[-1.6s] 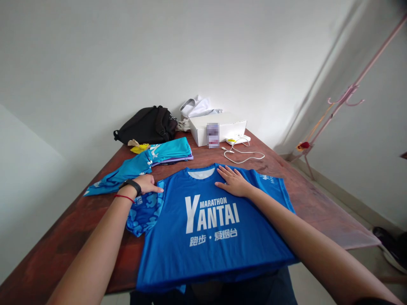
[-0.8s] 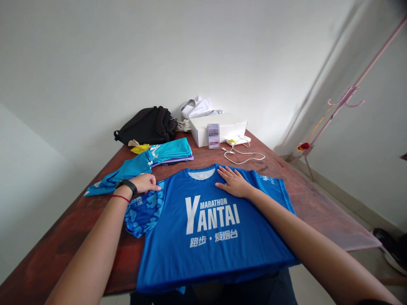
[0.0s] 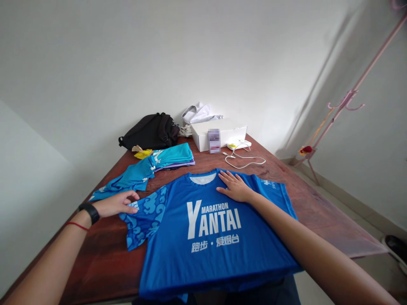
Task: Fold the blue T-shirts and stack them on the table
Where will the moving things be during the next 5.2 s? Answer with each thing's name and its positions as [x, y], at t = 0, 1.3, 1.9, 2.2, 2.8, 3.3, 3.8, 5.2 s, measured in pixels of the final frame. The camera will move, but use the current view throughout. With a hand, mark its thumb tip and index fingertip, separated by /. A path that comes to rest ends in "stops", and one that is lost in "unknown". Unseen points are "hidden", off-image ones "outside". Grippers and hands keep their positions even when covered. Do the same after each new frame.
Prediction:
left hand: [139, 209]/[139, 202] [132, 218]/[136, 200] [159, 195]/[162, 189] [164, 199]/[165, 194] [159, 219]/[151, 221] [156, 214]/[148, 224] [164, 220]/[158, 209] [142, 221]/[140, 204]

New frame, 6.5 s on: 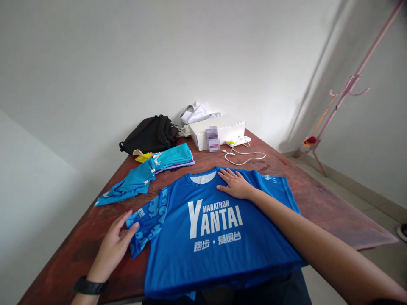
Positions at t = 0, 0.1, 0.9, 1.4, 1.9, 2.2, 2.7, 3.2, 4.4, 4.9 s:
blue Yantai Marathon T-shirt: [216, 224] [216, 224] [217, 225] [215, 225] [214, 225] [214, 225] [215, 226] [215, 225] [210, 230] [205, 231]
left hand: [139, 223]/[133, 211] [138, 223]/[133, 211] [133, 228]/[137, 219] [145, 216]/[160, 211] [176, 216]/[186, 212] [172, 203]/[179, 197] [175, 199]/[179, 194] [174, 198]/[178, 194] [171, 197]/[176, 193] [157, 198]/[160, 194]

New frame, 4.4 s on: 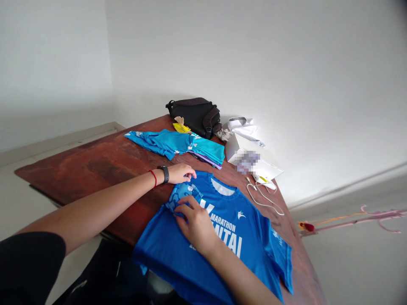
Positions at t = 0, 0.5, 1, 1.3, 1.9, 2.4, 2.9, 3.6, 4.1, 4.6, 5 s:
left hand: [189, 179]/[195, 179] [183, 172]/[186, 171] [161, 206]/[164, 205] [159, 206]/[156, 212] [160, 212]/[162, 217] [183, 192]/[189, 179] [161, 219]/[184, 183] [180, 179]/[180, 170] [180, 173]/[185, 168] [198, 184]/[203, 181] [193, 192]/[200, 178]
right hand: [179, 215]/[172, 213] [177, 209]/[169, 205] [184, 211]/[174, 200] [188, 205]/[181, 198] [193, 197]/[186, 189] [184, 200]/[187, 185] [187, 200]/[188, 183] [169, 225]/[165, 205] [167, 231]/[163, 207] [163, 238]/[159, 210] [175, 218]/[173, 217]

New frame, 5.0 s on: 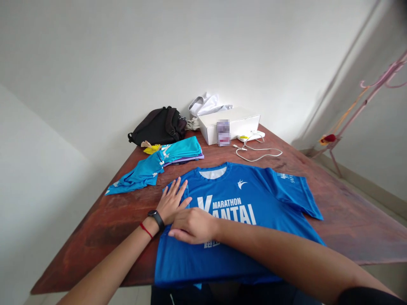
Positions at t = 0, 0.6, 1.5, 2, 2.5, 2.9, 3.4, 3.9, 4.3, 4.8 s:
left hand: [189, 198]/[188, 182] [183, 197]/[186, 183] [186, 165]/[200, 165] [203, 184]/[209, 180] [190, 180]/[202, 164] [201, 194]/[218, 193] [208, 190]/[217, 191] [214, 218]/[215, 176] [210, 213]/[211, 175] [203, 197]/[209, 171]
right hand: [169, 240]/[174, 237] [172, 227]/[170, 229] [193, 185]/[187, 179] [189, 192]/[180, 187] [198, 178]/[196, 166] [190, 187]/[186, 179] [191, 183]/[187, 180] [190, 185]/[189, 171] [187, 185]/[184, 186] [187, 184]/[197, 161]

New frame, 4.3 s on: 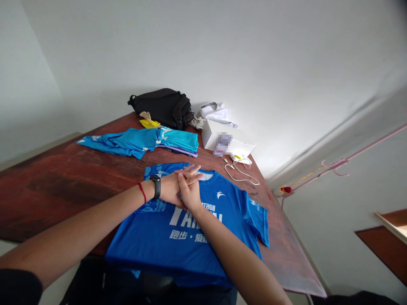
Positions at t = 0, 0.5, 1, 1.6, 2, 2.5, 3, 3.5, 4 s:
left hand: [186, 207]/[203, 175] [185, 190]/[203, 170] [189, 199]/[202, 173] [186, 169]/[194, 155] [192, 174]/[196, 165] [189, 175]/[197, 167] [189, 174]/[191, 171] [180, 153]/[178, 159] [162, 179]/[158, 169]
right hand: [179, 174]/[174, 172] [179, 172]/[195, 156] [180, 174]/[185, 161] [183, 174]/[186, 159] [162, 192]/[179, 162] [159, 198]/[175, 169] [156, 201]/[176, 167] [170, 188]/[164, 179] [158, 201]/[155, 194]

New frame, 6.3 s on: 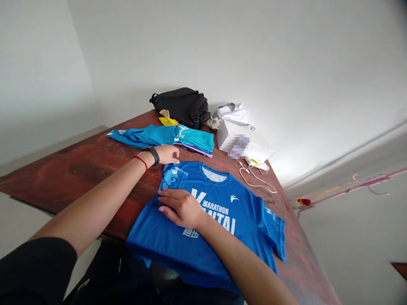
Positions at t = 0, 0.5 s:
right hand: [161, 211]/[156, 203] [166, 202]/[163, 201]

